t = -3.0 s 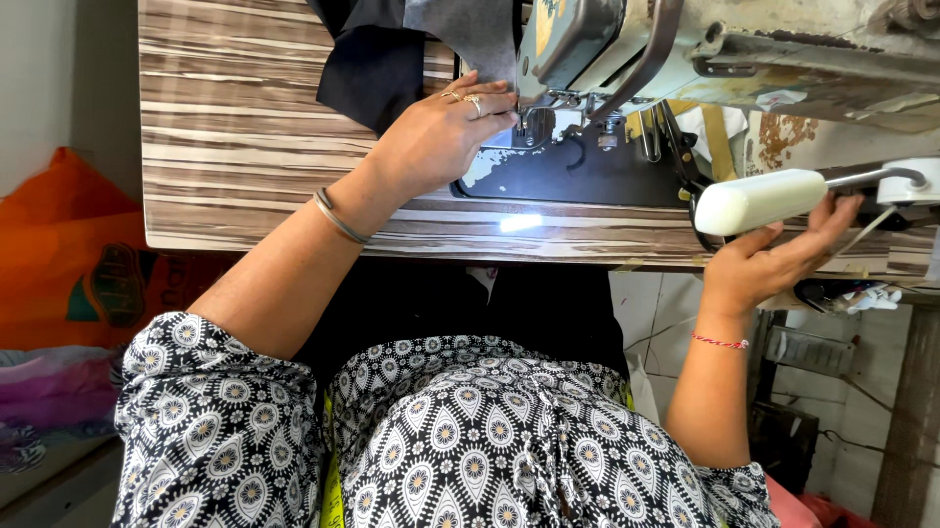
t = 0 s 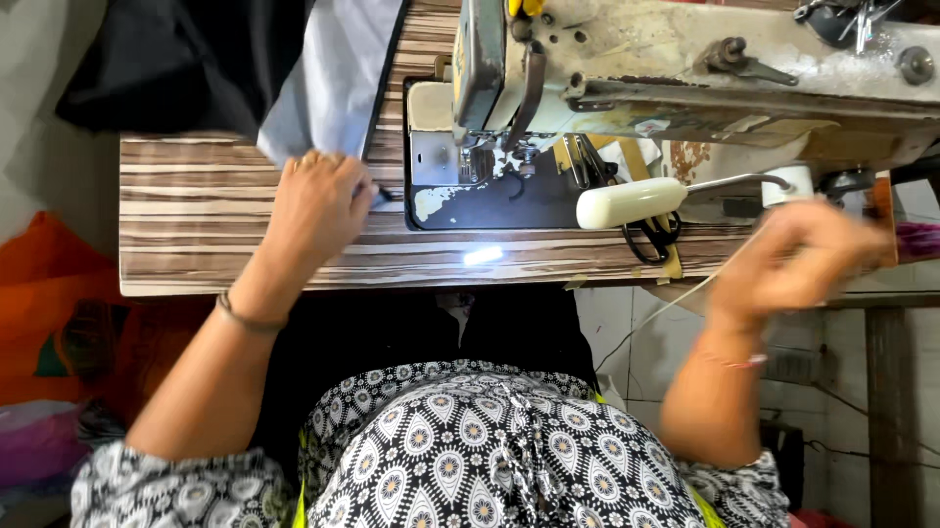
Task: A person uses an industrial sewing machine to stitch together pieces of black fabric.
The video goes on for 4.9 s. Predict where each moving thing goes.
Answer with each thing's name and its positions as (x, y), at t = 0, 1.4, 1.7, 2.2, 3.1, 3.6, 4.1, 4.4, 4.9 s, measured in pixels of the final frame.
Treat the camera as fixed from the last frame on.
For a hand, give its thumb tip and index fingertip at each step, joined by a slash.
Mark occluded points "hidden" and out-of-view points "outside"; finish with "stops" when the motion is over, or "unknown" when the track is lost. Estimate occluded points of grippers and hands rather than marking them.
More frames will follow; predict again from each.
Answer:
black fabric with grey facing: (257, 66) (263, 154) (258, 170) (226, 256) (200, 207) (206, 280) (211, 281) (197, 304) (171, 350)
small metal thread snips: hidden (419, 237) (443, 224) (322, 135) (272, 321) (334, 336) (199, 203) (226, 195) (340, 161)
left hand: (377, 184)/(360, 186) (400, 257)/(391, 248) (361, 334)/(356, 335) outside (289, 325)/(111, 279) (249, 353)/(225, 338) (224, 408)/(224, 393) (129, 472)/(111, 433) unknown
right hand: (721, 218)/(697, 222) (426, 244)/(437, 232) (446, 227)/(453, 205) (346, 137)/(302, 106) (234, 351)/(241, 359) (269, 349)/(245, 350) (213, 203)/(173, 172) (223, 202)/(224, 197) (336, 175)/(365, 176)

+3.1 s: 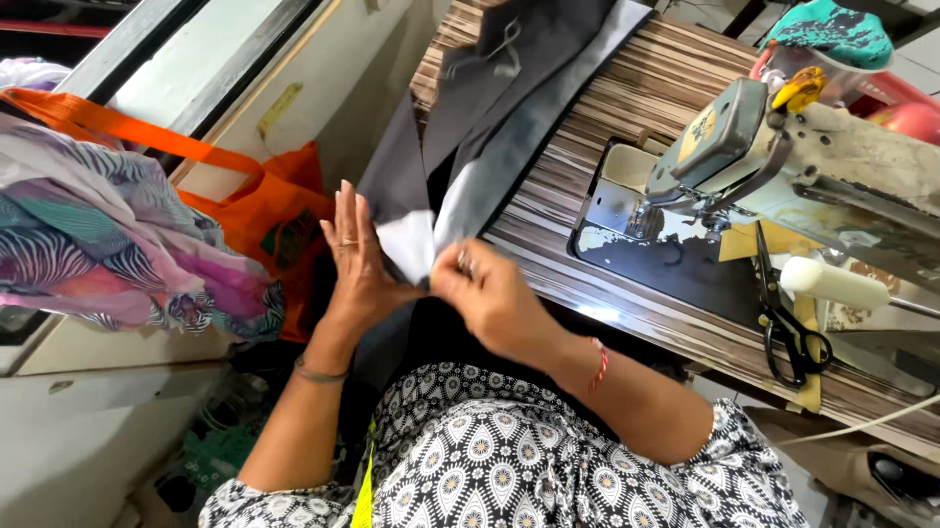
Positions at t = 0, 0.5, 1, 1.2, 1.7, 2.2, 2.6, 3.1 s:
black fabric with grey facing: (448, 169) (451, 214) (420, 225) (397, 239) (360, 265) (326, 289) (300, 307) (299, 386)
small metal thread snips: (467, 265) (523, 289) (429, 170) (439, 174) (538, 179) (541, 223) (540, 230) (542, 233)
left hand: (437, 288)/(360, 196) (434, 284)/(426, 264) (397, 316)/(397, 307) (321, 328)/(325, 294) unknown
right hand: (433, 275)/(434, 283) (475, 278)/(461, 270) (437, 174)/(426, 142) (434, 178)/(437, 175) (530, 188)/(551, 198) (531, 226)/(543, 218) (547, 237)/(547, 224) (550, 235)/(546, 223)

